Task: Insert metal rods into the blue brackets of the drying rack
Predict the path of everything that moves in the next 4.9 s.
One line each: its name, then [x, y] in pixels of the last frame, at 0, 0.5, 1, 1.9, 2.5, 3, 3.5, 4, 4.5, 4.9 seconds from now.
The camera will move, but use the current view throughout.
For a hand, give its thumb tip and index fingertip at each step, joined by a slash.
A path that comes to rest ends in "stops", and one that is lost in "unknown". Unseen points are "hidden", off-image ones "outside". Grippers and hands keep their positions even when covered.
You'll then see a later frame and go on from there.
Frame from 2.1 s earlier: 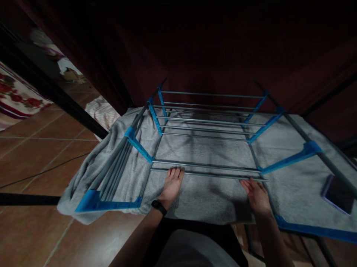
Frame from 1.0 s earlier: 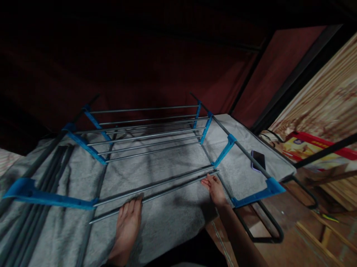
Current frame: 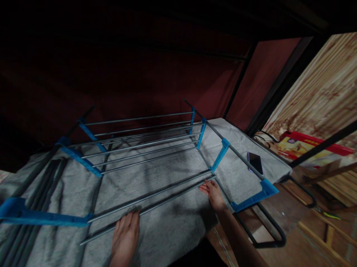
right hand: [205, 180]/[208, 185] [206, 180]/[208, 185] [206, 179]/[208, 185] [207, 178]/[208, 183] [210, 176]/[211, 180] [212, 176]/[214, 180] [211, 176]/[213, 181] [210, 177]/[212, 182] [209, 180]/[212, 182] [209, 180]/[212, 183]

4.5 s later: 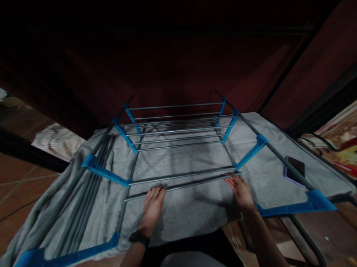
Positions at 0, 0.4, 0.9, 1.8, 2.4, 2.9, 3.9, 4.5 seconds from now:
gray metal rod: [185, 185] [188, 185] [190, 185] [191, 185] [189, 185] [189, 184] [188, 183] [189, 176]
left hand: [160, 196]/[166, 188] [160, 196]/[166, 187] [160, 197]/[166, 186] [161, 197]/[167, 186] [159, 197]/[165, 186] [140, 197]/[144, 192] [131, 193]/[128, 189] [131, 183]/[129, 180]
right hand: [232, 175]/[235, 178] [233, 176]/[235, 179] [233, 176]/[234, 179] [233, 176]/[234, 179] [233, 176]/[234, 178] [233, 176]/[235, 178] [235, 174]/[236, 175] [234, 171]/[236, 170]

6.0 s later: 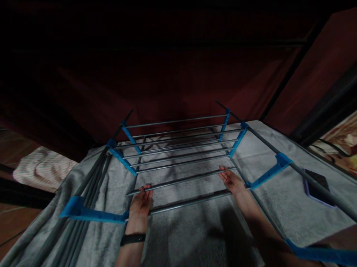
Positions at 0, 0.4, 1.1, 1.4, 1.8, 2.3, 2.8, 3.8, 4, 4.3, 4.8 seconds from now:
gray metal rod: [185, 179] [187, 178] [182, 174] [180, 171] [172, 172] [164, 173] [159, 173] [143, 176] [145, 176] [141, 175] [138, 175]
left hand: [146, 191]/[142, 190] [145, 189]/[143, 187] [142, 176]/[141, 175] [146, 173]/[145, 170] [153, 172]/[149, 169] [143, 173]/[139, 170] [145, 172]/[141, 168] [158, 177]/[151, 169] [159, 178]/[150, 170] [153, 178]/[145, 169] [162, 181]/[153, 171]

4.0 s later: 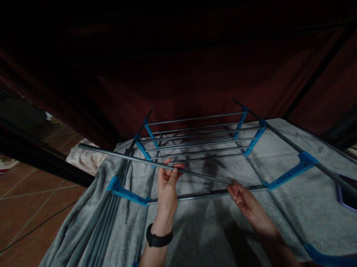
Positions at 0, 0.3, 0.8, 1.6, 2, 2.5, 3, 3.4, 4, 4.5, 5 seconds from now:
gray metal rod: [165, 166] [162, 165] [159, 164] [158, 163] [156, 161] [152, 157] [153, 151] [152, 149] [155, 139] [170, 137] [197, 156]
left hand: [178, 168]/[170, 161] [173, 167]/[165, 160] [180, 170]/[172, 162] [188, 175]/[180, 165] [184, 174]/[176, 163] [190, 177]/[182, 166] [195, 181]/[186, 169] [197, 183]/[188, 170] [199, 188]/[191, 173] [191, 196]/[186, 180] [176, 216]/[176, 205]
right hand: [235, 185]/[236, 184] [234, 189]/[233, 185] [230, 191]/[229, 195] [226, 194]/[225, 199] [226, 200]/[224, 198] [222, 200]/[220, 200] [218, 199]/[215, 205] [216, 200]/[214, 206] [211, 201]/[207, 203] [218, 189]/[215, 189] [214, 173]/[211, 172]

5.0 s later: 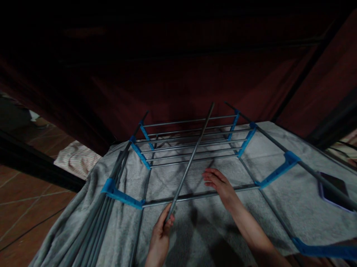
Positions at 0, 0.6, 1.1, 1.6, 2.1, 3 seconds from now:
gray metal rod: [192, 157] [196, 191] [210, 184] [205, 183] [199, 185] [181, 185]
left hand: [172, 217]/[172, 206] [163, 225]/[167, 214] [154, 212]/[151, 213] [154, 205]/[149, 200] [143, 197]/[143, 194] [117, 192]/[120, 188]
right hand: [208, 173]/[206, 172] [219, 169]/[217, 168] [236, 174]/[238, 173] unknown

